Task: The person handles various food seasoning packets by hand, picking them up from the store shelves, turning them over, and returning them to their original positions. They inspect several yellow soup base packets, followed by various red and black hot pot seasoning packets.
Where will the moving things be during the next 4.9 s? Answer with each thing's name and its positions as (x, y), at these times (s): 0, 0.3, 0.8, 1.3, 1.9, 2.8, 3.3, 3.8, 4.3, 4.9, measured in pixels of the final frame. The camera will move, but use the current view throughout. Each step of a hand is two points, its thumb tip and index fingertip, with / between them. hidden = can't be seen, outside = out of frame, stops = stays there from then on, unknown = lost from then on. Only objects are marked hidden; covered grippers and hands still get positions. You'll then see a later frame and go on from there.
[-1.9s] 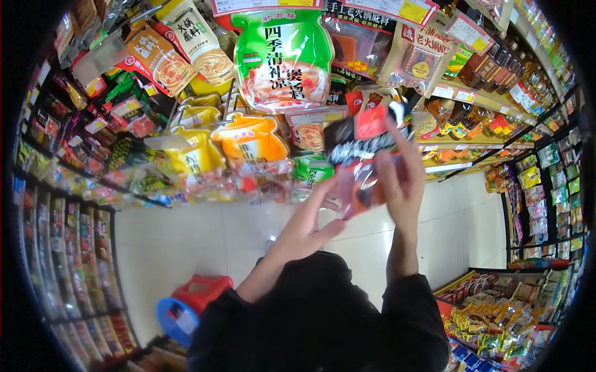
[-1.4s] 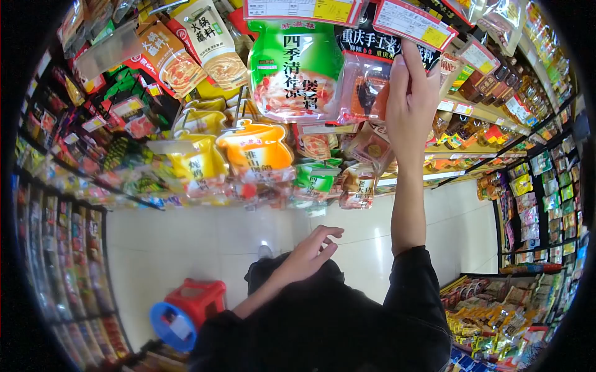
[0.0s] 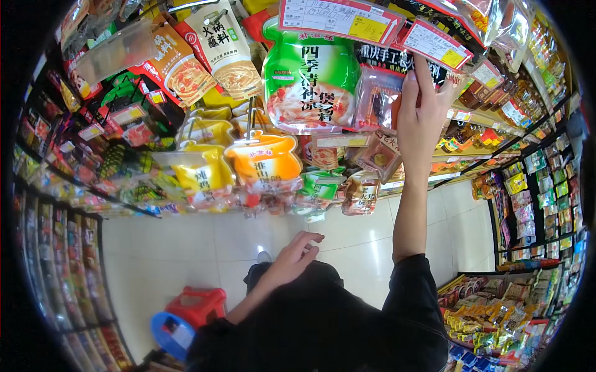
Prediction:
black and red hot pot base packet: (389, 86) (381, 71) (390, 79) stops
beige beef tallow hot pot base packet: (379, 154) (379, 154) (379, 154) (400, 162) (456, 195) (449, 99) (436, 95) (443, 98) stops
orange and red dipping sauce pouch: hidden hidden (399, 148) (399, 148) (399, 148) (399, 148) (399, 148) (386, 145) (377, 187) (217, 223)
left hand: (317, 250)/(320, 238) (316, 253)/(320, 242) (317, 254)/(320, 248) (323, 248)/(326, 245) (335, 242)/(341, 242) (319, 253)/(324, 253) (319, 252)/(323, 252) (318, 252)/(321, 252) (316, 240)/(321, 238) (191, 202)/(176, 192)
right hand: (413, 77)/(414, 53) (396, 59)/(403, 45) (408, 170)/(414, 164) (408, 165)/(408, 156) (470, 196)/(467, 173) (446, 94)/(469, 79) (436, 92)/(465, 76) (395, 165)/(410, 156) (400, 188)/(398, 191) (314, 238)/(305, 223)

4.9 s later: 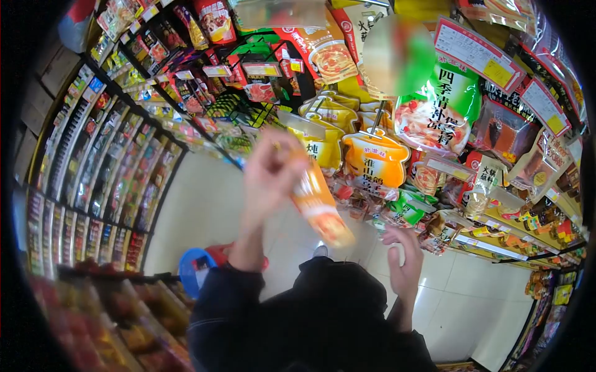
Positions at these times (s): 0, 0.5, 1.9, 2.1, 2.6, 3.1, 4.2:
orange and red dipping sauce pouch: (313, 193) (304, 76) (289, 71) (300, 55) (304, 46) stops
cream and red dipping sauce pouch: (481, 184) (481, 184) (481, 184) (481, 184) (481, 184) (476, 196) (349, 103)
left hand: (307, 162)/(296, 148) (282, 25)/(278, 13) (275, 14)/(284, 6) (286, 15)/(292, 4) (308, 61)/(291, 32) (384, 251)/(391, 248) (341, 72)/(330, 32)
right hand: (391, 245)/(389, 228) (384, 250)/(379, 241) (399, 243)/(391, 239) (405, 245)/(397, 241) (473, 235)/(487, 229) (483, 210)/(482, 207) (411, 223)/(405, 208)

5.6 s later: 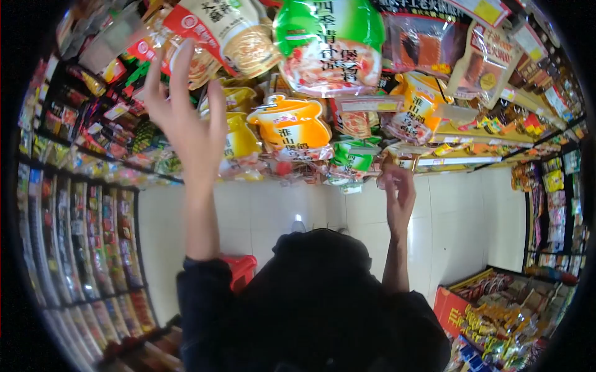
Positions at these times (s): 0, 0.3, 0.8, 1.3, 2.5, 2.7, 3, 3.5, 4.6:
orange and red dipping sauce pouch: (355, 119) (357, 120) (371, 149) (328, 203) (146, 99) (158, 83) (163, 88) (175, 64) (147, 69)
cream and red dipping sauce pouch: hidden hidden hidden (348, 114) hidden hidden hidden hidden (365, 148)
left hand: (218, 81)/(191, 46) (337, 216)/(343, 203) (307, 198)/(314, 187) (326, 206)/(307, 169) (109, 76)/(93, 62) (121, 67)/(103, 55) (130, 67)/(113, 56) (149, 45)/(132, 40) (271, 172)/(271, 164)
right hand: (388, 176)/(387, 170) (368, 122)/(369, 114) (396, 136)/(389, 141) (358, 204)/(351, 207) (351, 199)/(340, 197) (352, 198)/(341, 196) (358, 197)/(347, 195) (361, 184)/(357, 179) (401, 147)/(395, 151)

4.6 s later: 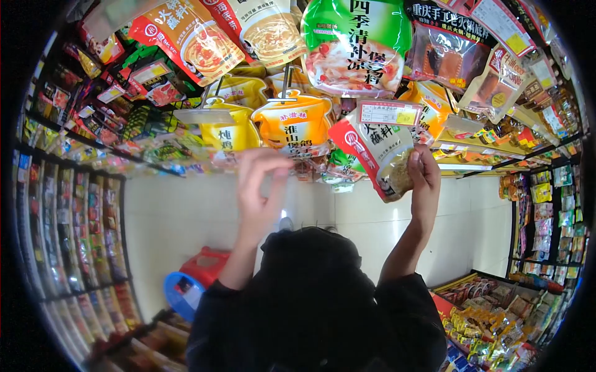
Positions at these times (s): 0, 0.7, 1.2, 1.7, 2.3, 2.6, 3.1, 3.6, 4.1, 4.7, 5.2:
cream and red dipping sauce pouch: (377, 152) (291, 163) (256, 28) (249, 27) (256, 21) (254, 11) stops
black and red hot pot base packet: hidden hidden hidden hidden hidden (391, 90) (387, 93) (400, 147) (418, 193) (448, 84) (453, 72)
left hand: (284, 170)/(285, 162) (267, 150)/(271, 118) (216, 4)/outside outside outside (253, 48)/(252, 5) (344, 229)/(360, 227) (331, 217)/(346, 213) (415, 178)/(431, 156) (468, 34)/(456, 13) (462, 18)/outside
right hand: (412, 153)/(405, 156) (374, 216)/(357, 195) (368, 213)/(345, 212) (382, 214)/(358, 214) (382, 209)/(363, 210) (391, 193)/(389, 183) (370, 111)/(385, 103) (420, 153)/(417, 141) (424, 205)/(431, 186) (467, 106)/(469, 85) (476, 90)/(475, 74)

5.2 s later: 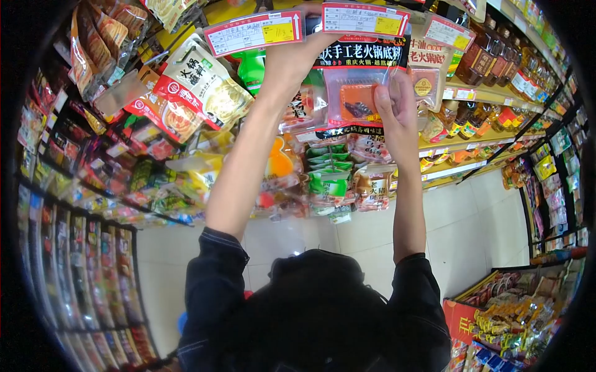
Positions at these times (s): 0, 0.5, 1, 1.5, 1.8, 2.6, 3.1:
black and red hot pot base packet: (359, 82) (344, 69) (352, 76) stops
large green soup mix packet: (277, 86) (277, 86) (277, 86) (277, 86) (277, 86) (271, 86) (257, 96)
left hand: (338, 33)/(328, 11) (320, 26)/(317, 5) (303, 68)/(305, 40) (273, 124)/(253, 105) (282, 124)/(252, 99) (233, 104)/(213, 87) (208, 103)/(209, 108)
right hand: (378, 88)/(382, 74) (401, 126)/(409, 113) (391, 189)/(391, 183) (356, 205)/(355, 199) (354, 211)/(351, 206) (346, 215)/(344, 211) (346, 213)/(343, 209)

